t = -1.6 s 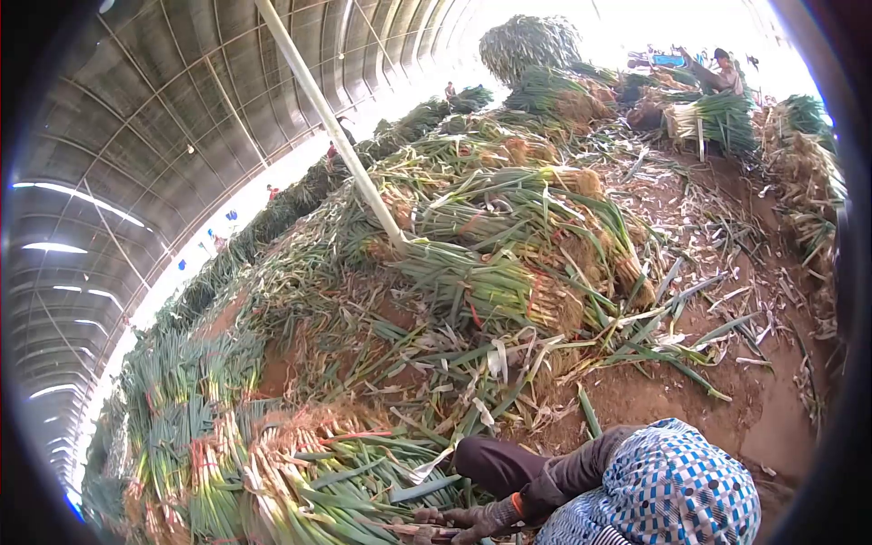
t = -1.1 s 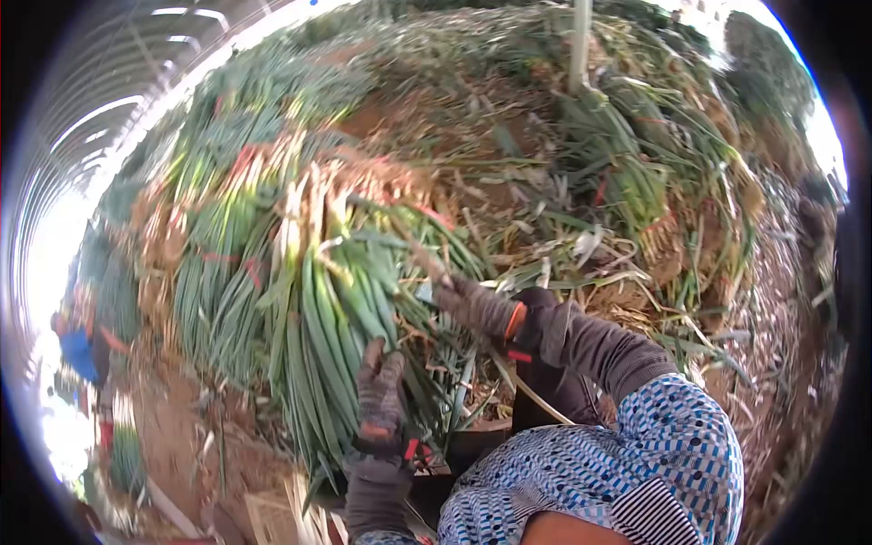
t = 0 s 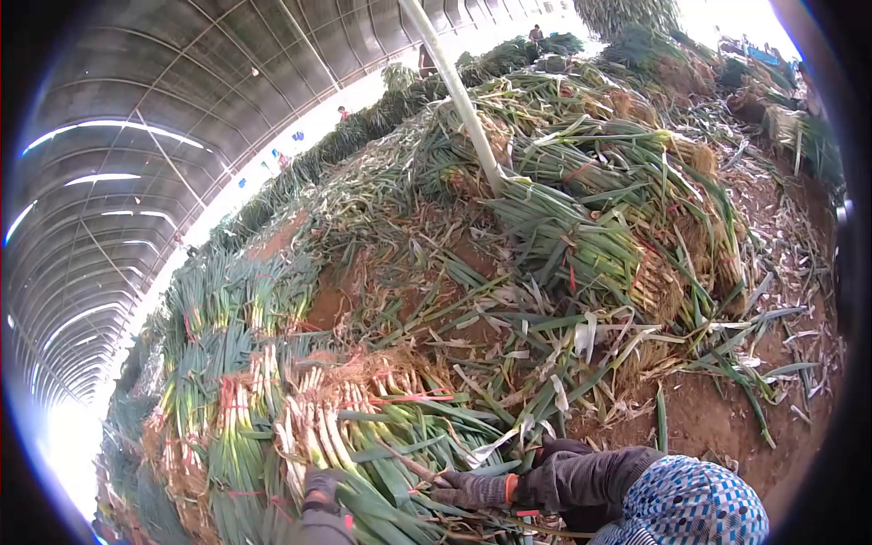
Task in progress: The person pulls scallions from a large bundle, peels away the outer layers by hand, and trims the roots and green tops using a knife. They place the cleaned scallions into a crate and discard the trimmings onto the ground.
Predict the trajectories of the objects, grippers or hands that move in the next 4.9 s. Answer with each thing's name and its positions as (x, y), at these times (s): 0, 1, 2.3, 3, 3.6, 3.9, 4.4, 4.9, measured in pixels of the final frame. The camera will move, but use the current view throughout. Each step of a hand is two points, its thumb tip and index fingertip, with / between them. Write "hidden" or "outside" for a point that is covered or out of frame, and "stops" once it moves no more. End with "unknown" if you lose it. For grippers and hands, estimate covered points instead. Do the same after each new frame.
knife-like peeling tool with a cord: (431, 477) outside (413, 537) (463, 529) (419, 544) (460, 541) outside outside
long loose scallion leaf: hidden outside outside (496, 292) hidden hidden hidden hidden
left hand: (334, 477)/(332, 475) outside outside outside/(354, 542) outside outside outside outside
right hand: (433, 496)/(436, 490) outside outside/(400, 531) outside/(466, 533) outside/(430, 541) outside outside outside

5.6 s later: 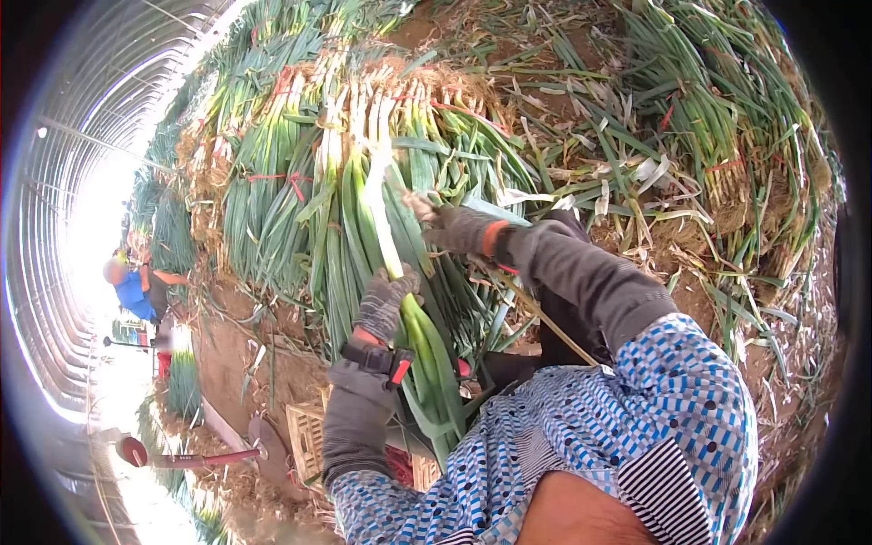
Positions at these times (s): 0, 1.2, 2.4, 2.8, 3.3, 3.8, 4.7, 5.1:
knife-like peeling tool with a cord: (424, 210) (472, 174) (424, 243) (426, 242) (413, 240) (470, 190) stops
small bunch of scallions: (403, 294) (205, 174) (387, 328) (391, 348) (395, 347) (345, 292) (366, 215) (243, 192)
left hand: (411, 270)/(407, 268) (215, 147)/(221, 150) (391, 309)/(391, 312) (396, 335)/(400, 339) (400, 331)/(402, 329) (353, 270)/(353, 270) (381, 194)/(368, 194) (260, 169)/(267, 166)
right hand: (424, 236)/(433, 218) (464, 195)/(467, 198) (426, 265)/(436, 246) (422, 276)/(432, 255) (414, 264)/(424, 243) (458, 213)/(466, 210) (463, 209)/(472, 213) (462, 199)/(460, 215)

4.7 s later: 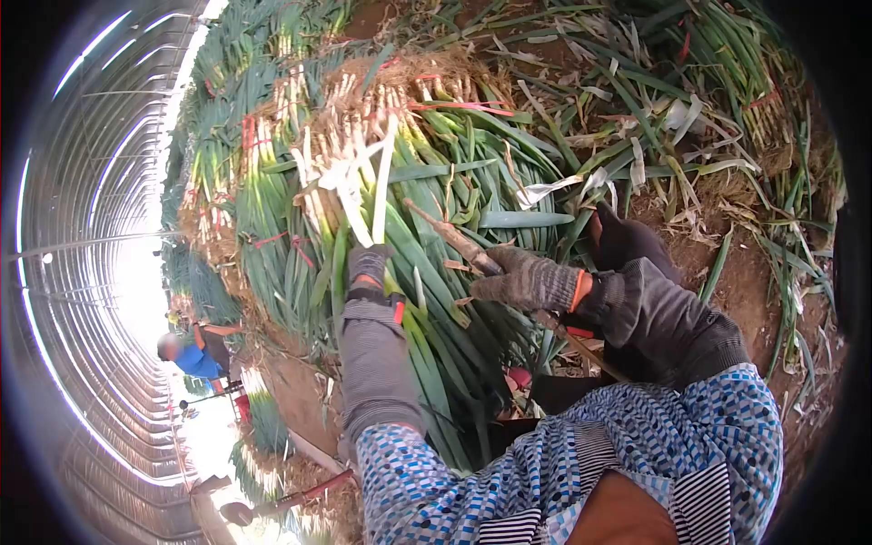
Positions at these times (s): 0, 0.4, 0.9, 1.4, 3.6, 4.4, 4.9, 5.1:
knife-like peeling tool with a cord: (476, 255) (473, 238) (500, 349) (474, 364) hidden (536, 323) stops
small bunch of scallions: (379, 272) (236, 366) (419, 396) (425, 398) (404, 412) (392, 489) (406, 480) (396, 472)
peeled outer scallion leaves: hidden hidden hidden hidden hidden (414, 348) (572, 114) (683, 139)
left hand: (386, 246)/(374, 247) (237, 343)/(244, 327) (417, 374)/(420, 360) (419, 376)/(421, 362) (388, 401)/(389, 389) (395, 487)/(394, 438) (416, 476)/(410, 457) (402, 464)/(391, 445)
right hand: (475, 292)/(490, 274) (472, 269)/(477, 281) (513, 400)/(516, 371) (484, 408)/(490, 382) (421, 371)/(412, 358) (363, 380)/(327, 322) outside (602, 7)/outside

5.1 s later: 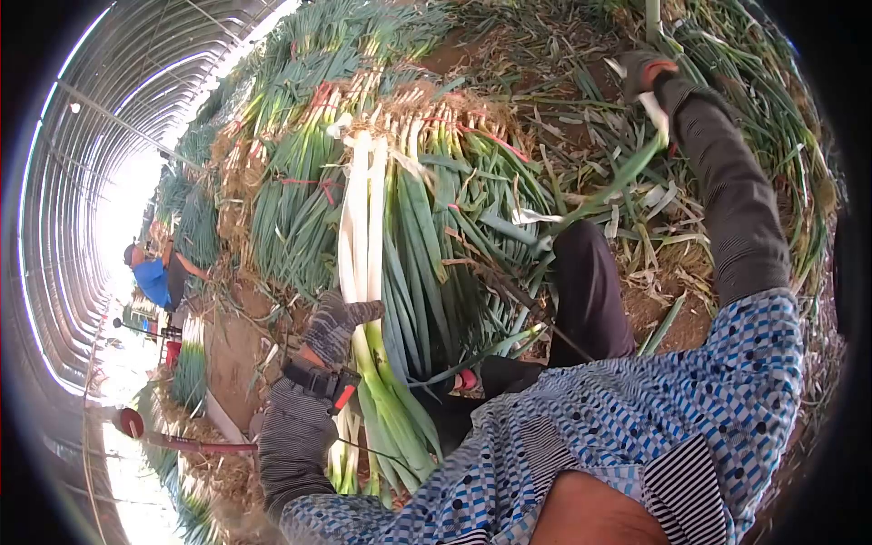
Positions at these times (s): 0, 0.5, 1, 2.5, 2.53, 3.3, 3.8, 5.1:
knife-like peeling tool with a cord: (508, 287) (508, 287) (508, 287) (456, 280) (461, 282) (466, 214) (472, 203) (452, 190)
small bunch of scallions: (365, 327) (339, 349) outside hidden hidden hidden hidden hidden
thick scallion: hidden hidden hidden hidden hidden (410, 181) (415, 183) (425, 209)
left hand: (379, 311)/(372, 300) (328, 358)/(326, 338) unknown
right hand: (599, 78)/(593, 67) (447, 142)/(437, 121) (481, 222)/(490, 213) (471, 333)/(456, 301) (470, 337)/(455, 296) (457, 211)/(463, 200) (469, 199)/(477, 188) (443, 199)/(455, 189)

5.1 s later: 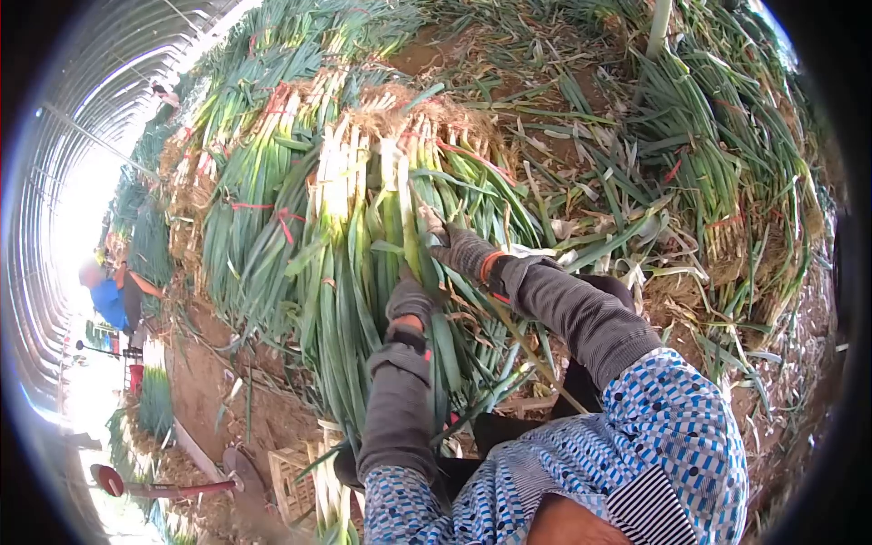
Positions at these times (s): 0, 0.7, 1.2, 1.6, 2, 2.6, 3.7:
knife-like peeling tool with a cord: (435, 226) (443, 252) (472, 225) (473, 244) (504, 197) (501, 246) (417, 272)
thick scallion: (407, 259) (408, 268) (378, 255) (386, 219) (427, 186) (208, 154) (405, 323)
left hand: (443, 286)/(404, 264) (423, 278)/(411, 268) (398, 256)/(390, 254) (410, 222)/(384, 218) (446, 172)/(438, 170) (238, 71)/(242, 36) (405, 313)/(412, 313)
right hand: (433, 254)/(445, 237) (438, 281)/(449, 264) (461, 253)/(472, 238) (477, 261)/(483, 244) (509, 217)/(506, 229) (518, 255)/(512, 277) (427, 300)/(432, 290)

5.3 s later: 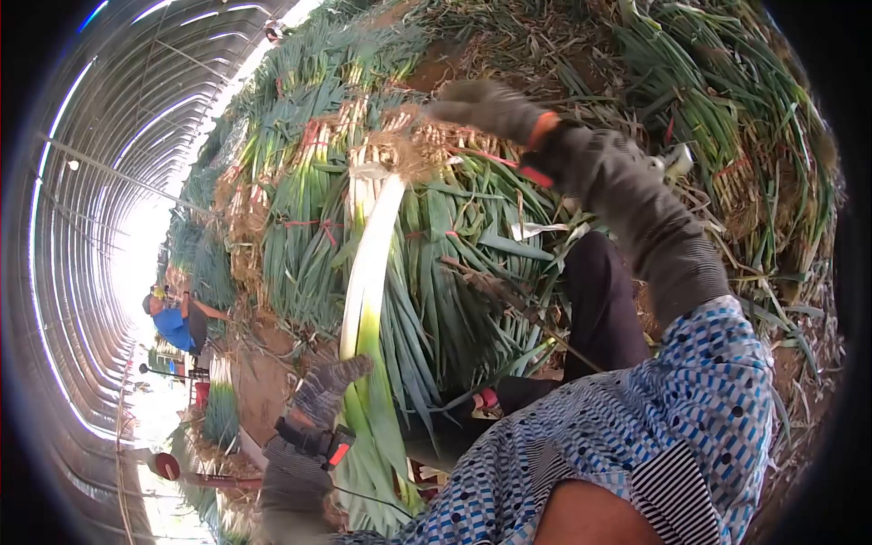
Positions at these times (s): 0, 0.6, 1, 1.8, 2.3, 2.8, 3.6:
knife-like peeling tool with a cord: (497, 292) (497, 292) (497, 292) (489, 278) (439, 280) (453, 232) (449, 206)
thick scallion: (360, 352) (201, 465) (309, 496) hidden hidden hidden hidden
left hand: (365, 364)/(362, 348) (214, 476)/(200, 458) (319, 500)/(305, 491) (425, 337)/(411, 319) (430, 278)/(427, 268) (364, 230)/(340, 217) (326, 213)/(316, 214)
right hand: (432, 115)/(443, 116) (494, 186)/(508, 172) (540, 282)/(513, 286) (518, 312)/(514, 297) (452, 325)/(448, 321) (450, 248)/(453, 247) (449, 221)/(456, 232)

